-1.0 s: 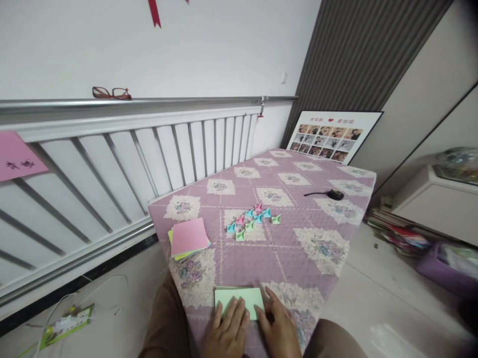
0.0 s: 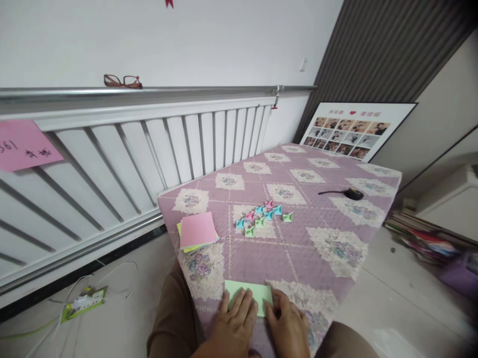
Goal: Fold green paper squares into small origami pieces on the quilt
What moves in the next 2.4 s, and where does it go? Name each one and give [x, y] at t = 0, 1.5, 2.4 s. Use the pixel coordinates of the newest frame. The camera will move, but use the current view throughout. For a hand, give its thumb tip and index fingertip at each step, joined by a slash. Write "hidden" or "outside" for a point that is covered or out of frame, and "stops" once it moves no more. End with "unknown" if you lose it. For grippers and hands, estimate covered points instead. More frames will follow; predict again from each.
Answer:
left hand: [257, 351]/[257, 303] outside/[261, 310] [219, 348]/[230, 313]
right hand: [269, 301]/[271, 292] [278, 303]/[276, 295] [256, 309]/[263, 306]

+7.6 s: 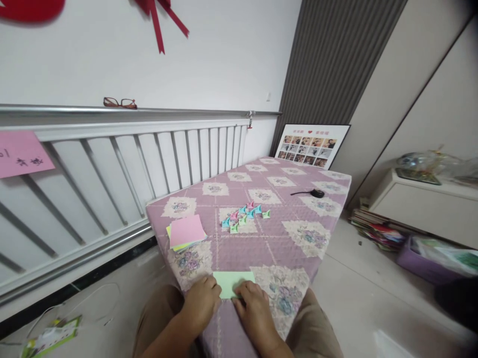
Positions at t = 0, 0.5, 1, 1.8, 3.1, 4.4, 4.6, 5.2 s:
light green paper square: [233, 282] [234, 281] [235, 285] [237, 315] [240, 309] [240, 325] stops
left hand: [217, 296]/[219, 295] [222, 296]/[223, 296] [225, 304]/[224, 307] [226, 322]/[230, 297] [235, 314]/[238, 319] [232, 312]/[224, 307] [231, 312]/[220, 290] [232, 313]/[219, 290]
right hand: [239, 298]/[235, 295] [239, 298]/[234, 295] [236, 300]/[232, 302] [252, 323]/[245, 323] [253, 319]/[256, 336] [253, 319]/[263, 343] [252, 319]/[261, 340] [257, 311]/[255, 324]

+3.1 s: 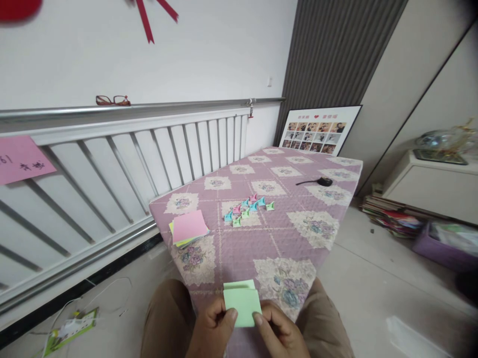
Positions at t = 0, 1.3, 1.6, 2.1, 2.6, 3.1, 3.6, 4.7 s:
light green paper square: [242, 304] [242, 320] [241, 320] [243, 323] [244, 338] [238, 329] [237, 326] [235, 325]
left hand: [236, 309]/[241, 314] [233, 307]/[226, 302] [232, 307]/[222, 285] [232, 308]/[221, 285] [238, 326]/[242, 314] [231, 306]/[228, 319] [227, 308]/[227, 321] [226, 308]/[226, 319]
right hand: [255, 314]/[259, 331] [254, 314]/[265, 338] [254, 314]/[263, 335] [257, 307]/[257, 319] [249, 313]/[256, 330] [249, 319]/[248, 313] [247, 317]/[248, 324] [251, 312]/[251, 318]

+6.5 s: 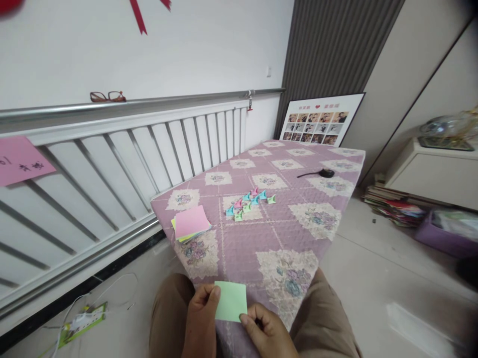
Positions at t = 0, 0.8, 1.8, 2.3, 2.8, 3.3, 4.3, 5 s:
light green paper square: [231, 301] [242, 286] [249, 309] [249, 296] [252, 296] [248, 296] stops
right hand: [239, 314]/[249, 331] [249, 298]/[251, 316] [257, 305]/[257, 316] [255, 300]/[256, 311] [258, 298]/[258, 312] [254, 300]/[253, 311] [257, 299]/[262, 320] [262, 298]/[263, 312]

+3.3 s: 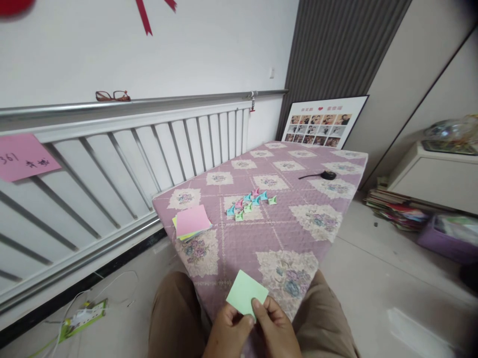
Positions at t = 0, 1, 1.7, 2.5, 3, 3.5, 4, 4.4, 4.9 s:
light green paper square: [247, 294] [247, 293] [245, 293] [248, 294] [248, 298] [244, 298] [252, 285] [257, 275] [246, 284]
left hand: [254, 312]/[250, 312] [245, 303]/[244, 306] [251, 316]/[253, 313] [244, 319]/[248, 318] [227, 290]/[225, 303] [234, 292]/[234, 295] [240, 282]/[244, 278] [243, 274]/[250, 268] [229, 287]/[236, 271]
right hand: [253, 298]/[252, 309] [257, 297]/[261, 318] [262, 296]/[262, 310] [255, 299]/[260, 317] [256, 301]/[263, 321] [261, 299]/[261, 295] [264, 290]/[268, 298] [261, 288]/[260, 289] [256, 290]/[253, 290]

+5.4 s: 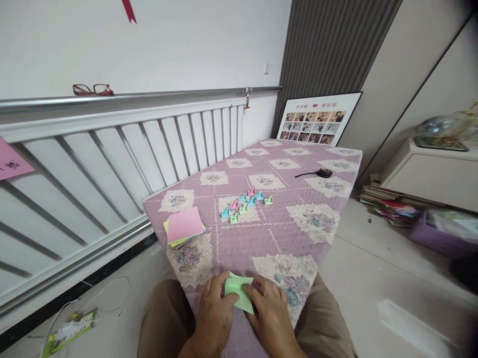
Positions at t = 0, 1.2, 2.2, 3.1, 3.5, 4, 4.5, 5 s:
light green paper square: [240, 291] [246, 293] [245, 287] [245, 286] [244, 287] [244, 287] [249, 285] [249, 288]
left hand: [229, 297]/[239, 299] [223, 303]/[233, 309] [221, 290]/[219, 297] [223, 288]/[218, 292] [223, 288]/[219, 290] [219, 288]/[216, 289] [236, 303]/[242, 297] [226, 311]/[235, 300]
right hand: [253, 303]/[242, 288] [248, 314]/[243, 316] [242, 297]/[247, 308] [243, 295]/[248, 307] [243, 294]/[248, 306] [244, 296]/[247, 302] [247, 298]/[248, 305] [250, 315]/[242, 306]

